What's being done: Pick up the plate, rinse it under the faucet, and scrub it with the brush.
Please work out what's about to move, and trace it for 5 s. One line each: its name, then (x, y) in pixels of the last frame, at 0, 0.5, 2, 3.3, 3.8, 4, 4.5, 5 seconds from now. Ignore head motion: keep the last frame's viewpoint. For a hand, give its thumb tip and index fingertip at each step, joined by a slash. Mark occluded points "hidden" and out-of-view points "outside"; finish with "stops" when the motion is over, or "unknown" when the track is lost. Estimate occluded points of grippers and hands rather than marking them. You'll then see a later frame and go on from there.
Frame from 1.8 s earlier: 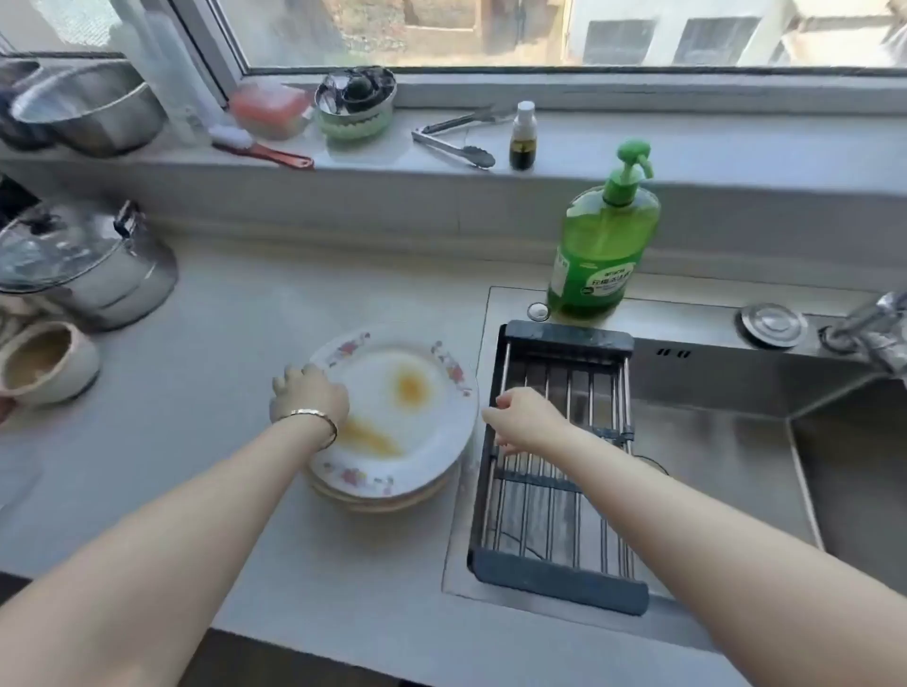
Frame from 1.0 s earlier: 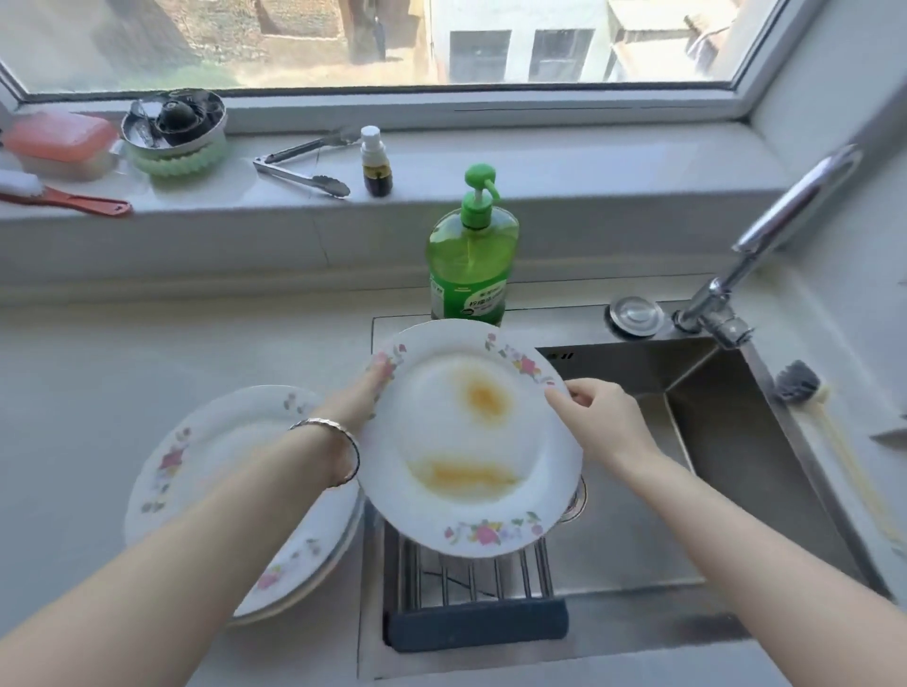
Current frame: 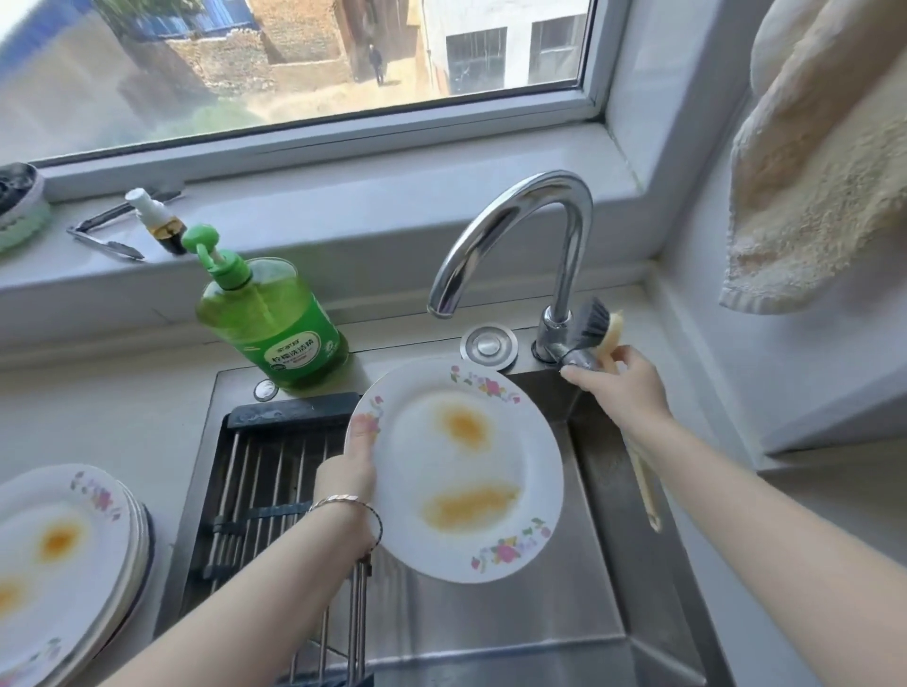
white floral plate: (455, 470) (451, 462) (429, 490) (377, 435) (373, 444) (386, 448) (372, 470) (339, 499)
long-handled dish brush: (626, 418) (587, 425) (440, 500) (456, 576) (596, 540) (607, 455) (554, 440) (554, 562)
chrome faucet handle: (581, 365) (577, 361) (554, 375) (554, 375) (554, 375) (554, 375) (566, 366) (575, 366)
left hand: (358, 409)/(372, 460) (346, 411)/(366, 453) (333, 417)/(353, 487) (271, 389)/(292, 461) (276, 392)/(296, 457) (282, 404)/(308, 453) (290, 401)/(305, 465) (319, 398)/(289, 479)
right hand: (566, 367)/(590, 357) (571, 373)/(567, 379) (409, 429)/(378, 403) (413, 523)/(367, 493) (524, 485)/(498, 461) (583, 413)/(588, 386) (559, 359)/(552, 379) (507, 475)/(516, 459)

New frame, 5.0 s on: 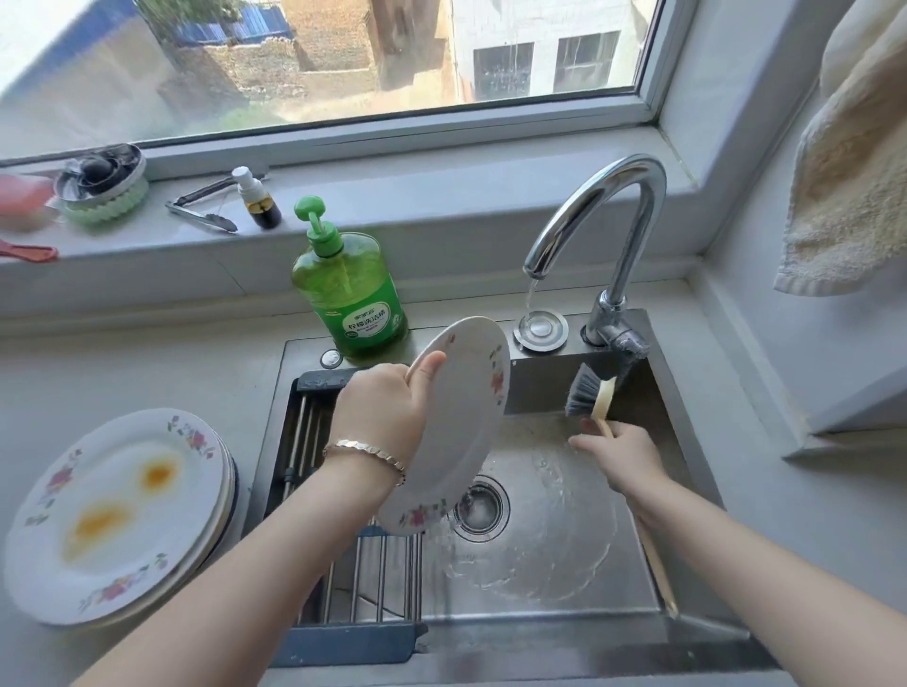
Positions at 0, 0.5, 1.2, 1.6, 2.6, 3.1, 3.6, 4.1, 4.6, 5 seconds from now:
white floral plate: (446, 425) (362, 373) (373, 316) (380, 325) (463, 468) (496, 491) (517, 510) (505, 499) (482, 468) (459, 440)
long-handled dish brush: (631, 492) (489, 443) (477, 357) (483, 361) (632, 416) (610, 474) (629, 445) (613, 459) (631, 493) (655, 496)
left hand: (431, 338)/(405, 404) (237, 352)/(278, 391) (341, 192)/(346, 223) (341, 198)/(335, 231) (373, 397)/(384, 437) (403, 417)/(411, 468) (435, 427)/(429, 474) (426, 427)/(416, 477) (409, 407)/(401, 455) (382, 394)/(378, 447)
right hand: (568, 435)/(575, 424) (436, 354)/(436, 371) (434, 294)/(427, 300) (438, 300)/(429, 306) (544, 382)/(578, 320) (507, 438)/(470, 388) (509, 387)/(502, 359) (492, 424)/(483, 386) (510, 443)/(503, 409) (532, 432)/(530, 399)

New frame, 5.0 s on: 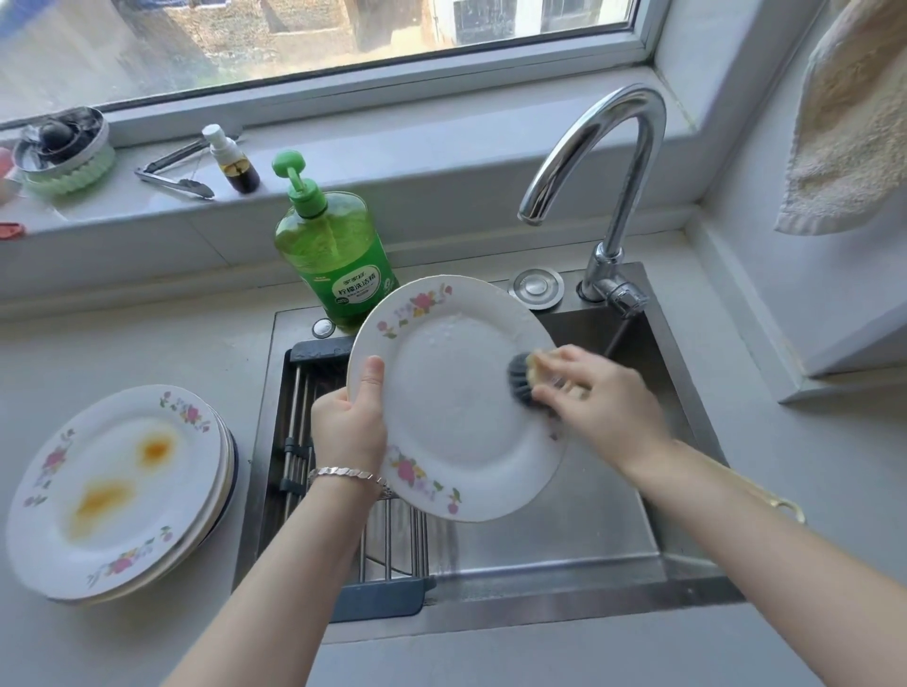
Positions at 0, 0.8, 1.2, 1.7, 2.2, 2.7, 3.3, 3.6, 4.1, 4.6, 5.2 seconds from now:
white floral plate: (458, 398) (454, 369) (499, 419) (500, 485) (509, 470) (490, 435) (462, 385) (452, 368) (431, 368) (457, 386) (436, 393)
long-handled dish brush: (658, 442) (586, 475) (621, 457) (633, 393) (587, 436) (665, 423) (668, 446) (639, 459) (646, 473) (565, 463) (607, 466)
left hand: (376, 355)/(376, 409) (359, 359)/(383, 399) (391, 363)/(424, 385) (450, 429)/(444, 433) (480, 418)/(462, 432) (443, 406)/(438, 410) (387, 343)/(395, 400) (376, 334)/(387, 394) (356, 347)/(374, 405) (346, 356)/(384, 414) (326, 367)/(365, 417)
right hand: (532, 387)/(529, 354) (558, 370)/(560, 395) (554, 389)/(539, 385) (558, 322)/(568, 319) (464, 416)/(467, 364) (546, 353)/(559, 315) (542, 386)/(552, 350) (506, 420)/(512, 384) (504, 433)/(507, 385) (424, 508)/(405, 451) (478, 525)/(455, 473)

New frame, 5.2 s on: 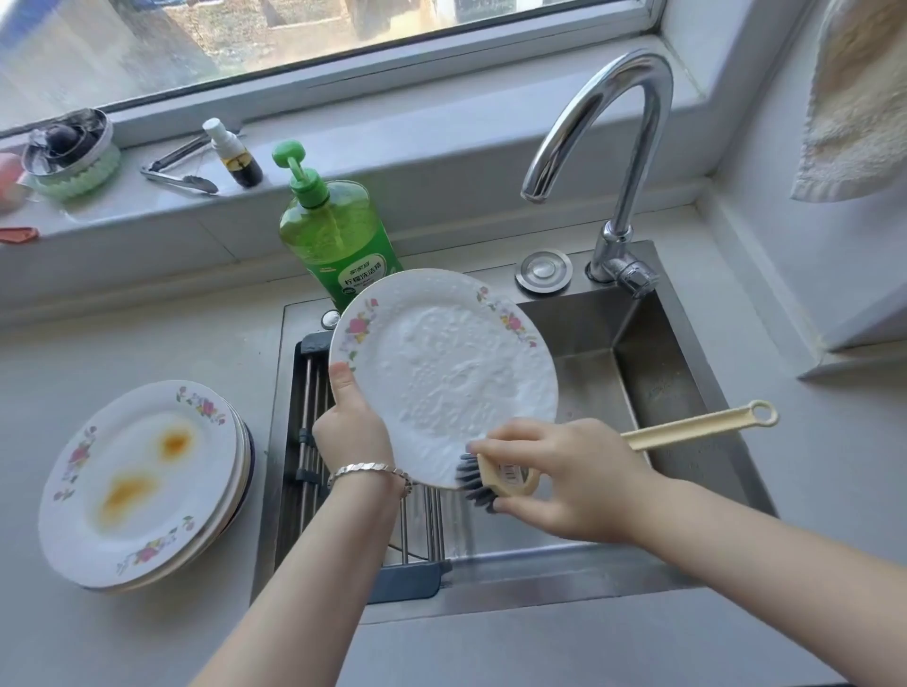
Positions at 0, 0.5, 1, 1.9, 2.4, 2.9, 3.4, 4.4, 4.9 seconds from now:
white floral plate: (444, 378) (482, 395) (517, 389) (503, 455) (500, 428) (490, 397) (467, 382) (496, 416) (478, 409)
long-handled dish brush: (618, 445) (596, 488) (616, 463) (602, 436) (656, 402) (671, 388) (662, 421) (645, 394) (601, 415)
left hand: (333, 356)/(374, 404) (378, 387)/(408, 411) (510, 458)/(515, 411) (504, 432)/(490, 432) (496, 426)/(475, 429) (475, 404)/(460, 387) (433, 381)/(409, 374) (437, 352)/(440, 397) (421, 354)/(426, 392)
right hand: (489, 506)/(466, 456) (555, 389)/(555, 397) (581, 389)/(599, 382) (467, 394)/(463, 357) (566, 325)/(564, 348) (581, 309)/(584, 341) (566, 345)/(566, 368) (515, 326)/(531, 290) (460, 427)/(461, 390)

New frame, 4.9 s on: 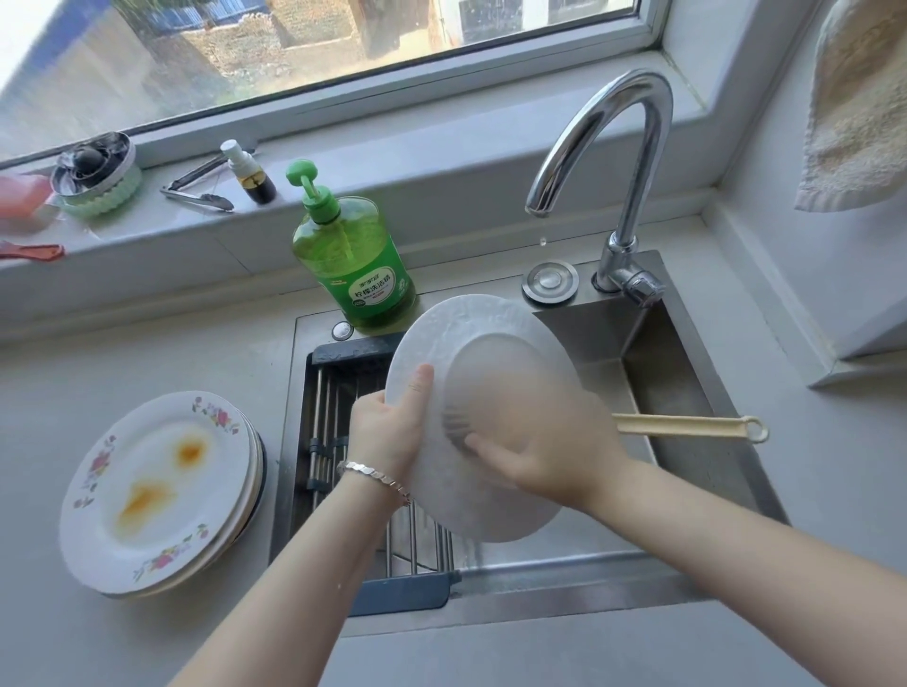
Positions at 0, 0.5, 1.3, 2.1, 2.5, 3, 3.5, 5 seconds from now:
white floral plate: (485, 418) (486, 424) (451, 393) (468, 404) (493, 452) (484, 378) (514, 378) (511, 367)
long-handled dish brush: (607, 424) (661, 421) (644, 473) (684, 414) (701, 422) (754, 439) (697, 346) (624, 378)
left hand: (429, 364)/(434, 402) (432, 371)/(433, 411) (385, 358)/(392, 397) (391, 367)/(401, 400) (423, 393)/(431, 424) (427, 329)/(431, 358) (468, 326)/(470, 352) (456, 319)/(464, 345)
right hand: (466, 435)/(468, 399) (527, 374)/(537, 361) (501, 442)/(507, 415) (560, 352)/(573, 361) (570, 371)/(586, 381) (616, 389)/(631, 429) (619, 292)/(621, 316) (504, 339)/(500, 317)

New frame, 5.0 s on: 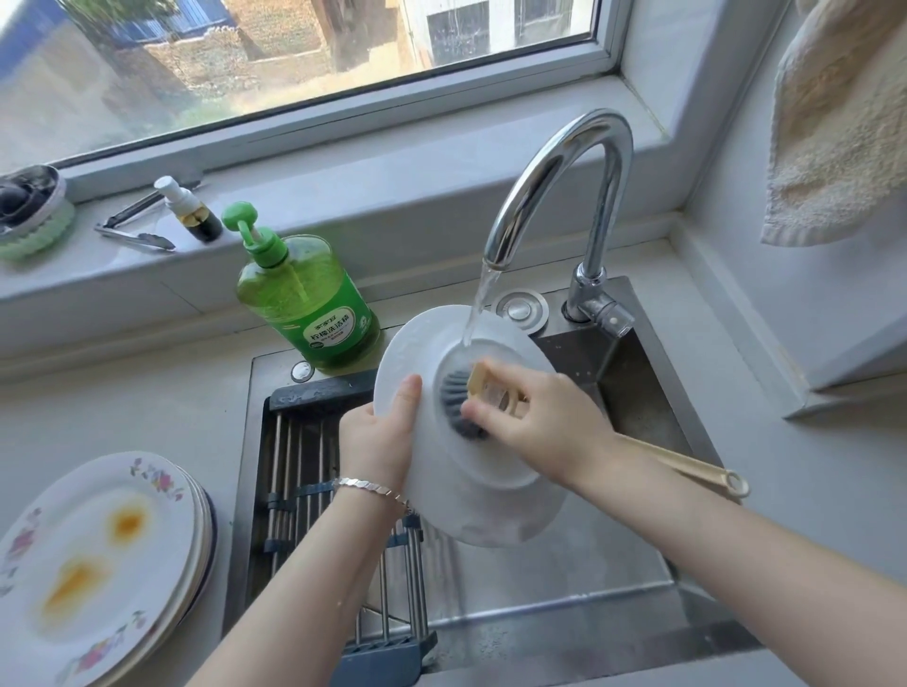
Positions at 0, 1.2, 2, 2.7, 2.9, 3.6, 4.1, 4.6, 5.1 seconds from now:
white floral plate: (475, 425) (500, 466) (481, 416) (438, 402) (420, 400) (470, 468) (548, 416) (531, 441) (463, 431)
long-handled dish brush: (595, 438) (595, 387) (572, 438) (612, 498) (652, 485) (607, 382) (640, 518) (676, 499) (660, 460)
left hand: (414, 374)/(423, 404) (481, 435)/(467, 431) (385, 345)/(424, 402) (333, 361)/(370, 399) (310, 370)/(353, 406) (434, 417)/(423, 432) (549, 438)/(534, 454) (423, 411)/(440, 435) (367, 408)/(410, 409)
right hand: (465, 397)/(462, 371) (465, 349)/(480, 362) (411, 437)/(411, 407) (471, 500)/(458, 448) (519, 430)/(519, 403) (471, 344)/(469, 342) (525, 400)/(553, 420) (608, 418)/(636, 420) (512, 403)/(520, 352)

